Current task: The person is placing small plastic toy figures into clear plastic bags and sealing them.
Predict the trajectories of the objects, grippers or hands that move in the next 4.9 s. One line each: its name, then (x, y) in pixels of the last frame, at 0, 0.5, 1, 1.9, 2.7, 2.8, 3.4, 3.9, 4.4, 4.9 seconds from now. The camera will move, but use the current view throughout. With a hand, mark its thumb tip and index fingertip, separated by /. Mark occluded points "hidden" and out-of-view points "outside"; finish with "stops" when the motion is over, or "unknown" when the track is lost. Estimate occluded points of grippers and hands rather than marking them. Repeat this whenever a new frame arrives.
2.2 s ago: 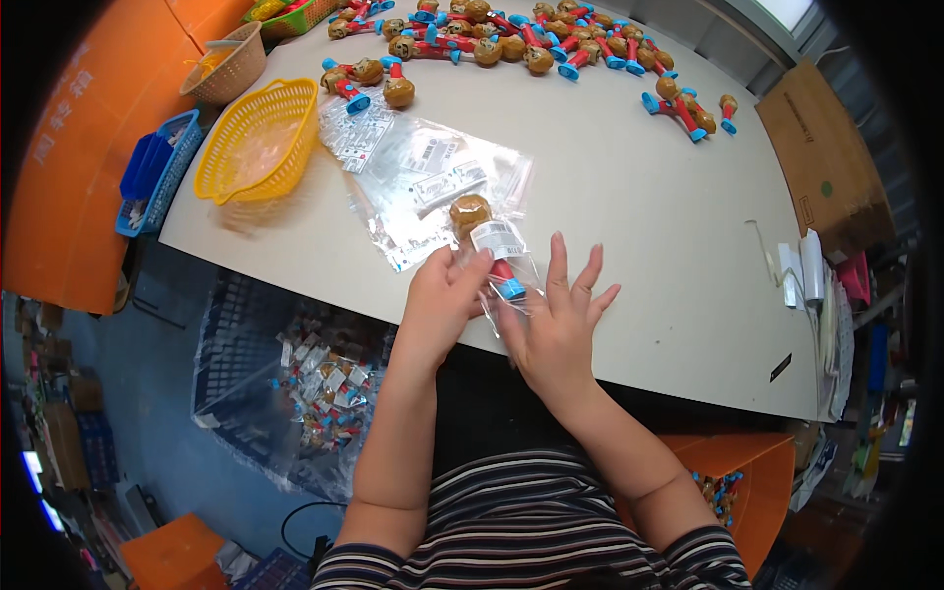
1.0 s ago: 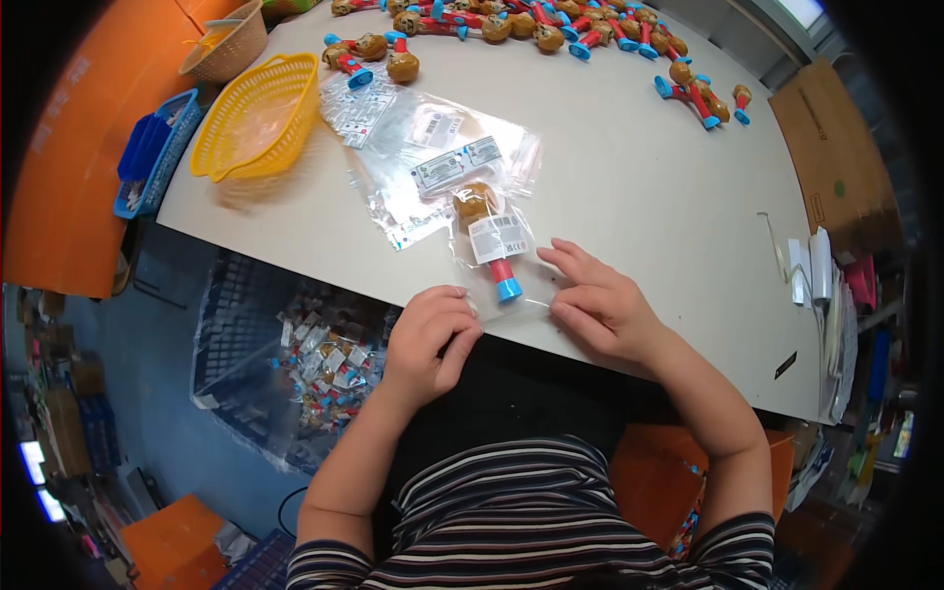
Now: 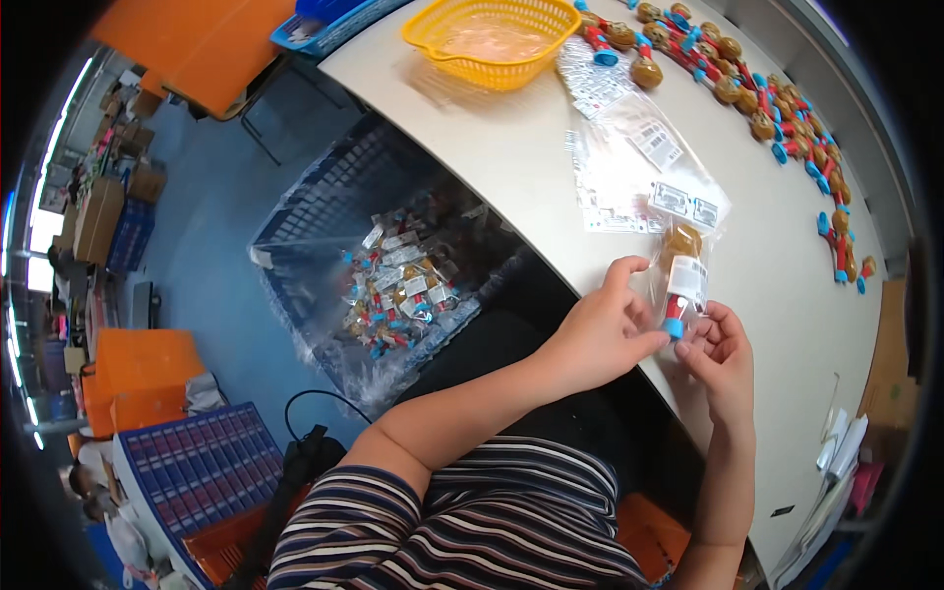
toy figure in clear bag: (683, 277) (446, 283) hidden hidden hidden hidden hidden hidden hidden hidden
red toy figure with brown head: (792, 146) (792, 146) (792, 146) (792, 146) (792, 146) (792, 146) (782, 159) (755, 264) (736, 270) (737, 274)
clear plastic bag with label: hidden hidden (666, 167) (657, 173) (656, 160) (653, 149) (642, 169) (658, 153) (688, 146) (714, 165)
left hand: (660, 345)/(638, 266) (431, 324)/(405, 296) (671, 211)/(668, 174) (671, 233)/(686, 223) (648, 209)/(648, 202) (644, 208)/(644, 200) (656, 242)/(666, 233) (696, 224)/(697, 214) (707, 230)/(708, 224) (723, 253)/(726, 248)
right hand: (678, 344)/(693, 307) (564, 369)/(558, 326) (646, 285)/(636, 279) (730, 228)/(694, 256) (676, 212)/(659, 229) (691, 218)/(678, 233) (760, 175)/(776, 172) (765, 301)/(748, 291) (721, 314)/(736, 292) (732, 310)/(735, 292)

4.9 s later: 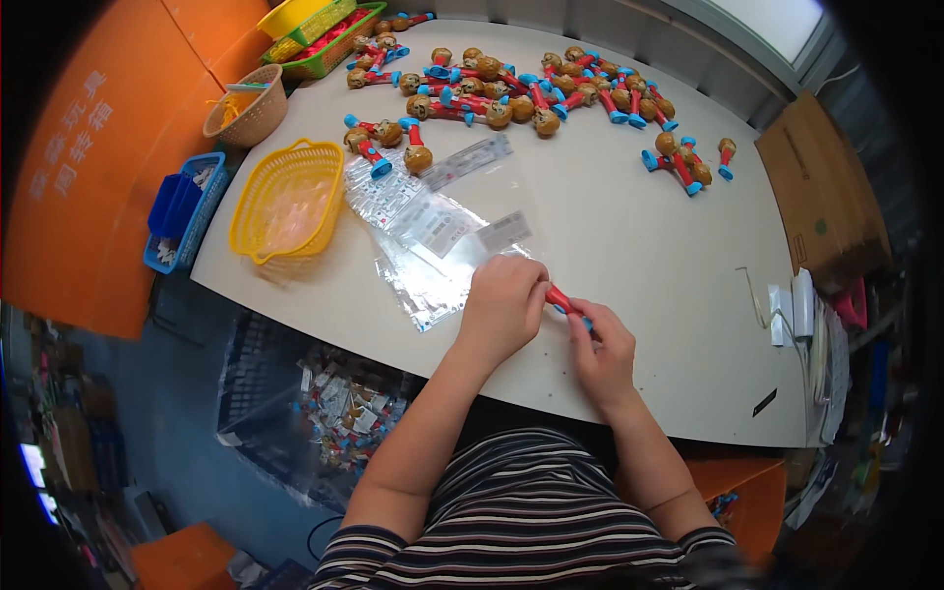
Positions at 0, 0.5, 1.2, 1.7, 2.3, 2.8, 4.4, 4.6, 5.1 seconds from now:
red toy figure with brown head: (553, 295) (549, 317) (509, 285) (501, 277) (504, 268) (506, 272) (510, 263) (516, 269) (523, 270)
clear plastic bag with label: (494, 218) (480, 261) (497, 264) (500, 265) (505, 264) (508, 266) (512, 258) (518, 262) (524, 263)
left hand: (538, 281)/(538, 276) (542, 310)/(540, 304) (549, 335)/(548, 329) (553, 336)/(550, 329) (530, 348)/(528, 341) (551, 344)/(549, 336) (506, 338)/(516, 323) (497, 337)/(497, 326) (503, 321)/(495, 322)
right hand: (572, 318)/(570, 300) (564, 344)/(567, 317) (556, 330)/(569, 306) (548, 318)/(551, 293) (562, 323)/(560, 326) (556, 326)/(554, 332) (553, 335)/(551, 322) (556, 333)/(557, 328) (554, 316)/(560, 327)

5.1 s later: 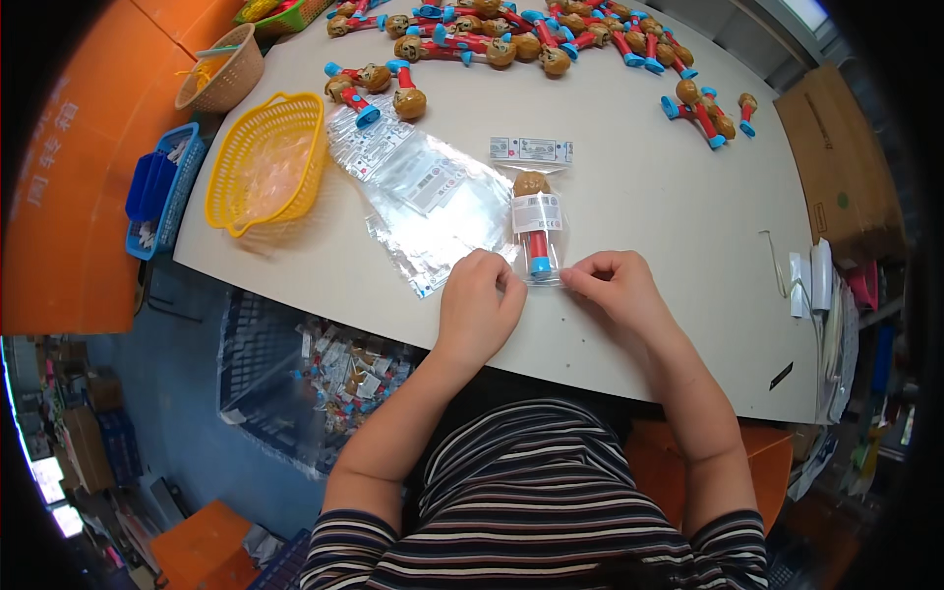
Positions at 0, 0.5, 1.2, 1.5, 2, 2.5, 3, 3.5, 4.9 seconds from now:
red toy figure with brown head: (535, 224) (536, 217) (549, 239) (554, 251) (537, 244) (477, 267) hidden hidden hidden
clear plastic bag with label: (535, 215) (537, 210) (549, 230) (555, 241) (533, 236) (471, 255) hidden hidden hidden
left hand: (513, 282)/(504, 282) (536, 268)/(513, 239) (534, 264)/(515, 242) (541, 275)/(529, 258) (534, 281)/(516, 261) (468, 324)/(463, 318) (338, 378)/(330, 375) (481, 246)/(472, 243) (499, 262)/(493, 256)
right hand: (569, 276)/(575, 287) (583, 259)/(579, 265) (572, 283)/(573, 286) (577, 291)/(576, 290) (579, 294)/(581, 276) (573, 308)/(564, 289) (573, 293)/(563, 294) (568, 284)/(556, 287) (493, 230)/(518, 260)

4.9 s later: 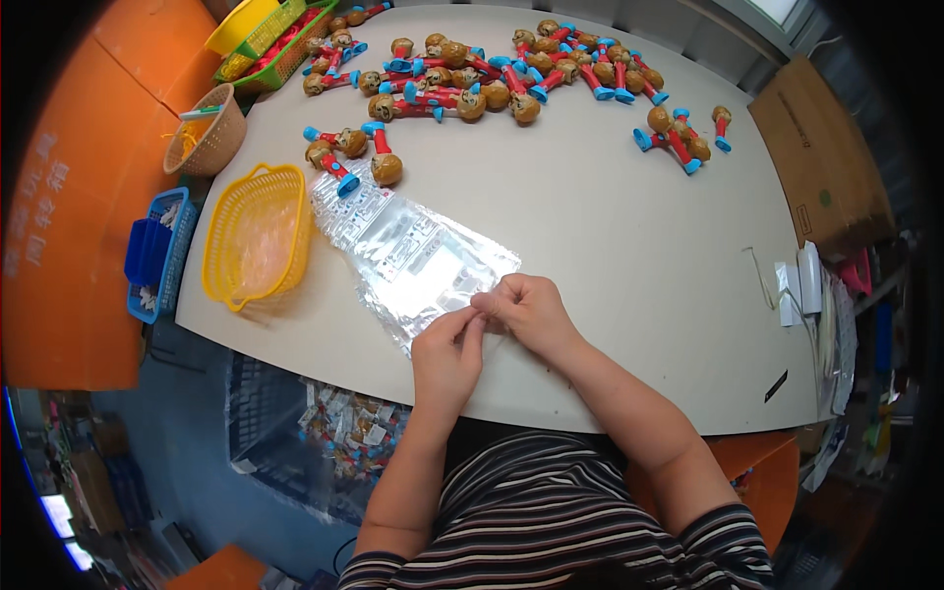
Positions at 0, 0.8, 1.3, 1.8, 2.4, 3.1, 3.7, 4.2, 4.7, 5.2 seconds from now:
clear plastic bag with label: (440, 268) (445, 274) (444, 268) (453, 270) (460, 275) (456, 286) (457, 298) (462, 310) (457, 334) (473, 333)
red toy figure with brown head: hidden hidden hidden hidden (574, 330) (581, 361) (543, 360) (543, 378) (529, 363) (495, 352)
red toy figure with brown head: hidden hidden hidden (498, 184) (517, 282) stops
red toy figure with brown head: hidden hidden hidden (522, 157) (529, 181) stops
red toy figure with brown head: hidden hidden (397, 90) (445, 126) (454, 134) stops
left hand: (483, 322)/(477, 316) (481, 325)/(478, 312) (494, 332)/(490, 319) (496, 330)/(492, 315) (510, 312)/(509, 306) (508, 336)/(504, 334) (503, 339)/(503, 330) (531, 356)/(534, 347) (525, 382)/(525, 375) (531, 401)/(531, 394)
right hand: (474, 294)/(501, 318) (425, 68)/(442, 35) (377, 79)/(393, 48) (470, 122)/(467, 102) (613, 330)/(597, 324) (616, 384)/(613, 363) (563, 392)/(568, 377) (554, 386)/(561, 368) (562, 401)/(561, 364) (545, 387)/(561, 365)

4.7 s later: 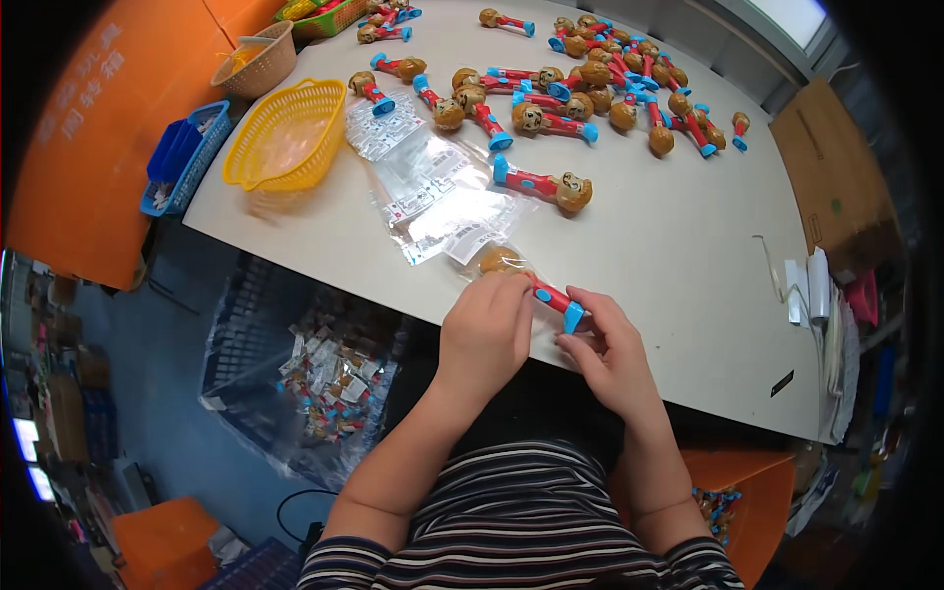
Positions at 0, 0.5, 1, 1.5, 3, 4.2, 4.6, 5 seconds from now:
clear plastic bag with label: (465, 236) (481, 243) (474, 248) (469, 248) (453, 252) (459, 242) (458, 240) (468, 240)
red toy figure with brown head: (534, 286) (501, 264) (483, 255) (474, 264) (451, 264) (456, 253) (454, 250) (463, 251)
thin adhesive backing strip: hidden hidden hidden hidden hidden (502, 330) (443, 334) (286, 161)
left hand: (528, 297)/(529, 284) (532, 321)/(534, 308) (522, 331)/(525, 311) (529, 345)/(527, 323) (516, 352)/(507, 345) (505, 345)/(498, 337) (411, 344)/(404, 345) (274, 150)/(282, 152)
right hand: (565, 336)/(568, 292) (548, 320)/(568, 291) (523, 307)/(540, 281) (547, 316)/(546, 315) (521, 325)/(527, 312) (517, 309)/(536, 311) (523, 297)/(553, 304) (528, 305)/(557, 311)

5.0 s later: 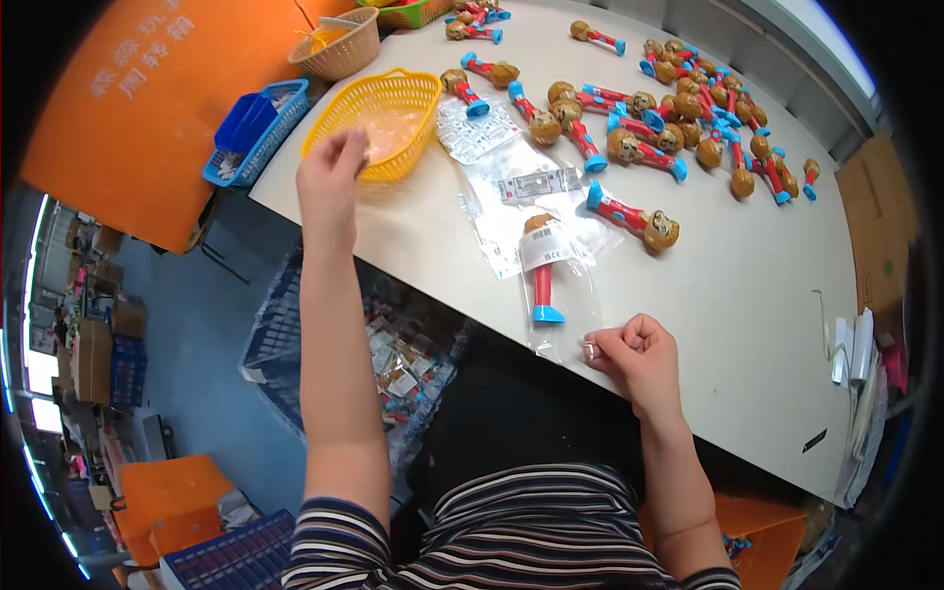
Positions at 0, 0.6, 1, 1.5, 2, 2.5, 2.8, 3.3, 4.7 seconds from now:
clear plastic bag with label: (549, 258) (545, 259) (542, 262) (560, 274) (576, 288) (574, 295) (571, 298) (572, 298) (590, 305)
red toy figure with brown head: (543, 268) (540, 269) (537, 271) (548, 283) (567, 300) (563, 304) (562, 305) (565, 313) (589, 317)
left hand: (355, 138)/(363, 140) (343, 134)/(350, 111) (498, 325)/(504, 272) (534, 365)/(542, 346) (532, 373)/(539, 370) (539, 380)/(538, 365) (517, 383)/(494, 350) (542, 383)/(544, 376) (591, 343)/(541, 279)
right hand: (600, 331)/(628, 341) (590, 338)/(611, 341) (595, 340)/(611, 341) (607, 352)/(614, 350) (609, 375)/(616, 371) (615, 378)/(618, 374) (633, 374)/(633, 357) (603, 386)/(596, 376) (607, 353)/(622, 308)

